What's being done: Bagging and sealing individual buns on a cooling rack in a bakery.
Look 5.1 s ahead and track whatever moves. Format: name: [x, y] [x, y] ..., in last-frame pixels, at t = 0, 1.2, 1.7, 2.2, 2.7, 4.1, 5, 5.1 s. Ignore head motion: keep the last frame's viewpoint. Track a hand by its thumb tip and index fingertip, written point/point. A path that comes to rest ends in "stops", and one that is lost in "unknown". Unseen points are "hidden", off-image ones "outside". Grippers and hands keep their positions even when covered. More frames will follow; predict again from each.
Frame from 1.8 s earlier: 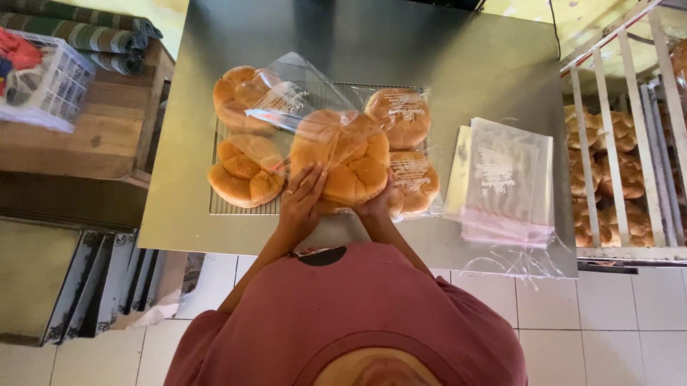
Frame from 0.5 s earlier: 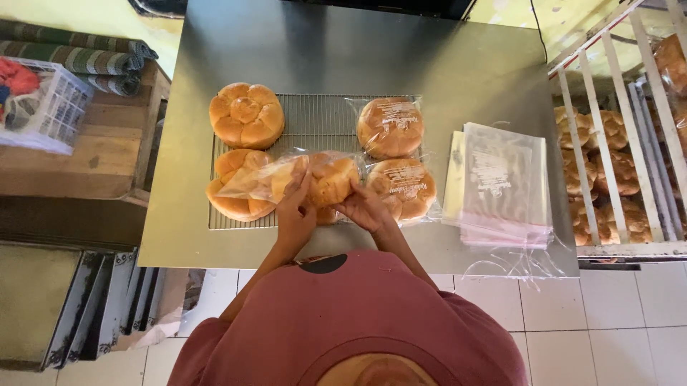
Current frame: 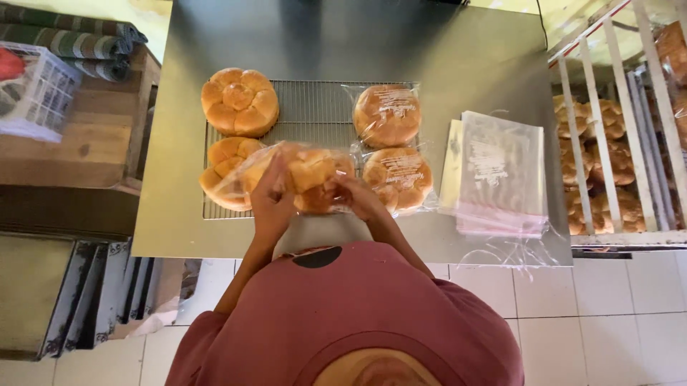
round golden bun: [304, 172] [325, 178] [323, 176] [327, 176] [319, 175] [326, 175] [317, 177] [316, 176]
clear printed plastic bag: [290, 174] [325, 176] [325, 174] [327, 168] [319, 168] [328, 167] [319, 177] [319, 176]
left hand: [289, 186]/[278, 152] [279, 195]/[283, 159] [280, 195]/[291, 156] [269, 176]/[275, 136] [265, 177]/[252, 153] [275, 157]/[281, 153] [310, 167]/[309, 154] [311, 167]/[310, 154]
right hand: [338, 177]/[330, 182] [382, 145]/[388, 155] [384, 151]/[390, 139] [386, 136]/[386, 130] [379, 143]/[381, 139] [396, 134]/[398, 128] [312, 153]/[314, 147] [313, 153]/[317, 146]

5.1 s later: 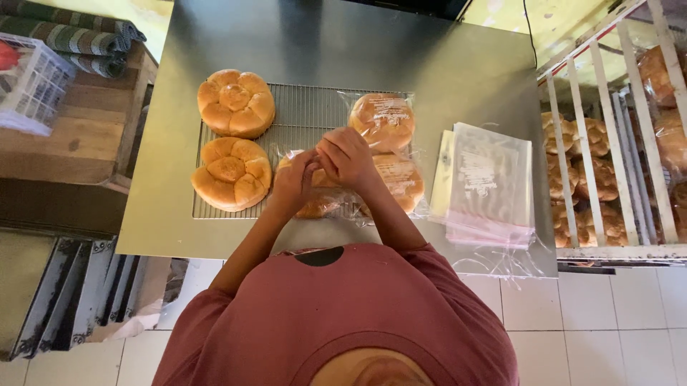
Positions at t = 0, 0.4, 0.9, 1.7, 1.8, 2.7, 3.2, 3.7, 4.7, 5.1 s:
round golden bun: [320, 175] [322, 175] [329, 176] [337, 179] [339, 179] [343, 179] [344, 178] [341, 177] [340, 175] [335, 174]
clear printed plastic bag: [322, 175] [324, 175] [330, 175] [337, 174] [339, 174] [344, 172] [347, 172] [344, 171] [342, 169] [338, 168]
thin adhesive backing strip: hidden hidden hidden [333, 141] [336, 139] [347, 120] [367, 110] [414, 97] hidden hidden
left hand: [315, 165]/[314, 153] [313, 165]/[315, 153] [315, 164]/[319, 153] [312, 163]/[317, 156] [311, 163]/[317, 156] [307, 154]/[312, 143] [304, 153]/[310, 141] [299, 152]/[306, 140] [291, 153]/[297, 142] [285, 152]/[287, 137]
right hand: [319, 151]/[323, 144] [318, 156]/[319, 146] [336, 135]/[333, 135] [348, 117]/[347, 121] [353, 113]/[351, 119] [387, 73]/[374, 80] [427, 73]/[412, 81] [473, 71]/[456, 74] [443, 151]/[443, 143] [379, 174]/[381, 165]

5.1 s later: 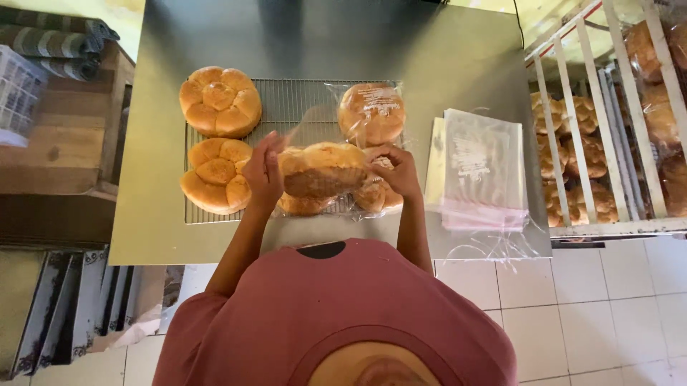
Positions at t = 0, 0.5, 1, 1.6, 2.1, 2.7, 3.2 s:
clear printed plastic bag: [325, 164] [324, 164] [322, 165] [317, 166] [316, 171] [315, 174] [311, 168]
left hand: [270, 151]/[271, 135] [281, 150]/[289, 140] [273, 153]/[282, 141] [263, 155]/[270, 146] [256, 151]/[263, 152] [250, 153]/[259, 149] [260, 143]/[259, 139]
right hand: [368, 167]/[369, 158] [375, 156]/[373, 152] [383, 151]/[384, 144] [375, 145]/[373, 137] [377, 148]/[379, 147] [380, 162]/[368, 156] [366, 144]/[366, 137]

